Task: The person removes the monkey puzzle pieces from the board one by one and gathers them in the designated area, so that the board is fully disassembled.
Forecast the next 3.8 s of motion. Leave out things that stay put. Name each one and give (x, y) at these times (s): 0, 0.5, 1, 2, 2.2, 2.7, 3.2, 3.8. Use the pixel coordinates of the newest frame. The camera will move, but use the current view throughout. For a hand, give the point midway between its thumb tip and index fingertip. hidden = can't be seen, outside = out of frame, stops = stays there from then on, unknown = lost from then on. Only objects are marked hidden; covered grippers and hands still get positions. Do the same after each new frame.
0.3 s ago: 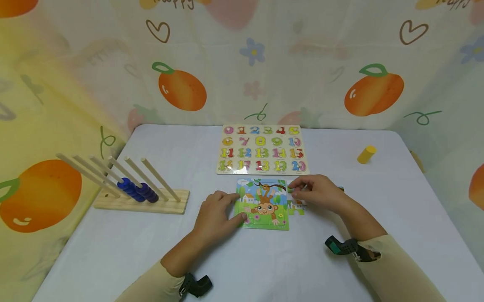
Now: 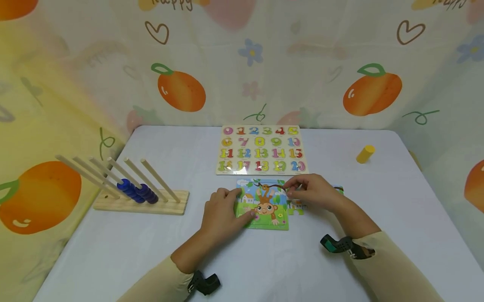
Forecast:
right hand: (281, 192) (270, 186) (254, 189) (257, 198) (257, 198) (259, 198) (260, 198) (255, 198)

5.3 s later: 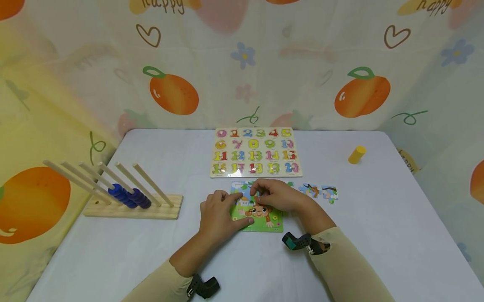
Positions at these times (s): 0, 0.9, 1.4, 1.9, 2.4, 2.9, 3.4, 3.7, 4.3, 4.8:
monkey face center puzzle piece: (259, 207) (263, 207) (273, 207) (285, 208) (299, 209) (309, 213) stops
right hand: (250, 197) (255, 194) (265, 194) (278, 193) (293, 196) (303, 199) (304, 201) (303, 201) (308, 197) (307, 195)

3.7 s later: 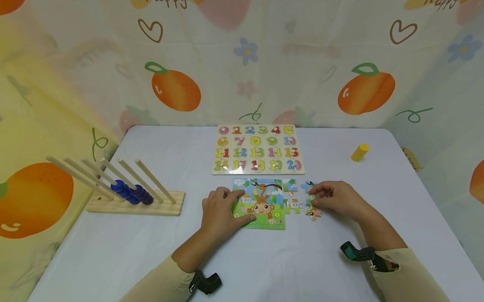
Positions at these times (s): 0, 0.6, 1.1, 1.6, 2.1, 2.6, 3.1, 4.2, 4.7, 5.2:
left hand: (245, 203) (245, 203) (244, 201) (253, 204) (258, 204) stops
right hand: (306, 198) (310, 195) (309, 192) (302, 189) (288, 186) (274, 187) (265, 189) (264, 199) stops

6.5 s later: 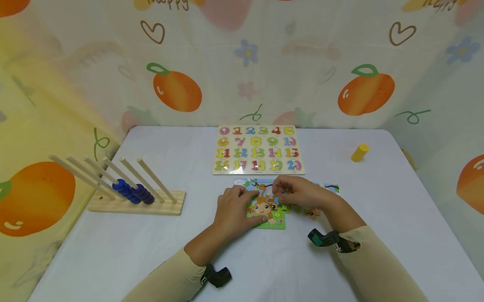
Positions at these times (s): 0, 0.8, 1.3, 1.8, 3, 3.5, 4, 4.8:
blue-green puzzle piece with monkey ear: (279, 206) (299, 205) (314, 209) (328, 211) stops
left hand: (258, 204) (259, 204) (258, 204) (258, 204) (258, 204) (256, 205) (248, 208) (232, 210)
right hand: (271, 195) (294, 197) (309, 202) (321, 204) (326, 205) (325, 204) (325, 199) (301, 190)

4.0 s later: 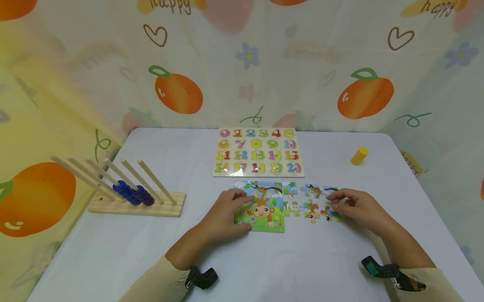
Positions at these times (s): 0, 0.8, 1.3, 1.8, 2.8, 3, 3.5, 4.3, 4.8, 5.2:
left hand: (248, 210) (232, 212) stops
right hand: (324, 202) (300, 192) (278, 192) (258, 192) (240, 212) (240, 211) (243, 210) stops

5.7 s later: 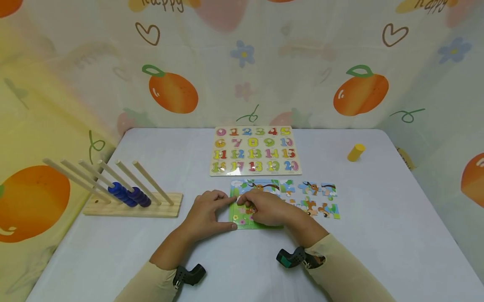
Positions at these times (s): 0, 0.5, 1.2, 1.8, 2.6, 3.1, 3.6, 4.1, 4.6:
green flower corner puzzle piece: (240, 217) (240, 217) (240, 216) (240, 216) (243, 212) (250, 211) (259, 215) (270, 220) (284, 223)
right hand: (241, 209) (241, 210) (241, 209) (237, 207) (239, 202) (245, 201) (253, 204) (266, 209) (279, 213)

